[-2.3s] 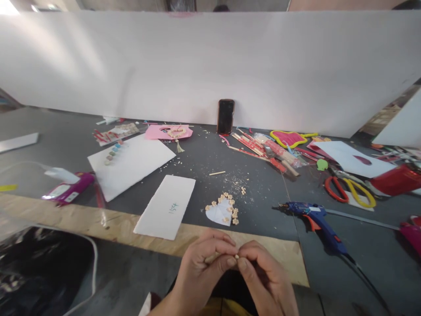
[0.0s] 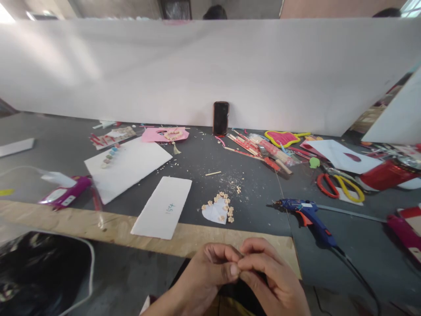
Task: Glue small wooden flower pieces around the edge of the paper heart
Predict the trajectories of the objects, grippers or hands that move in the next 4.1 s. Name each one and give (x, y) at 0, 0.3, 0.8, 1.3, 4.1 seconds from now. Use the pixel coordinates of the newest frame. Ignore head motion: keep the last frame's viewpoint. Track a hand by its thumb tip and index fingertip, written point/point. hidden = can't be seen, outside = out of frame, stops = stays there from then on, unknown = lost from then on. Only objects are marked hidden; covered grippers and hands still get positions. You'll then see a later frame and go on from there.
small wooden flower piece: (239, 266) (240, 265) (240, 255) (228, 248) (182, 202)
left hand: (242, 269)/(239, 265) (241, 263)/(241, 261) (238, 255)/(239, 256) (224, 243)/(225, 246) (178, 203)/(180, 202)
right hand: (244, 269)/(239, 270) (244, 267)/(239, 258) (250, 269)/(239, 253) (274, 257)/(275, 256) (273, 224)/(271, 235)

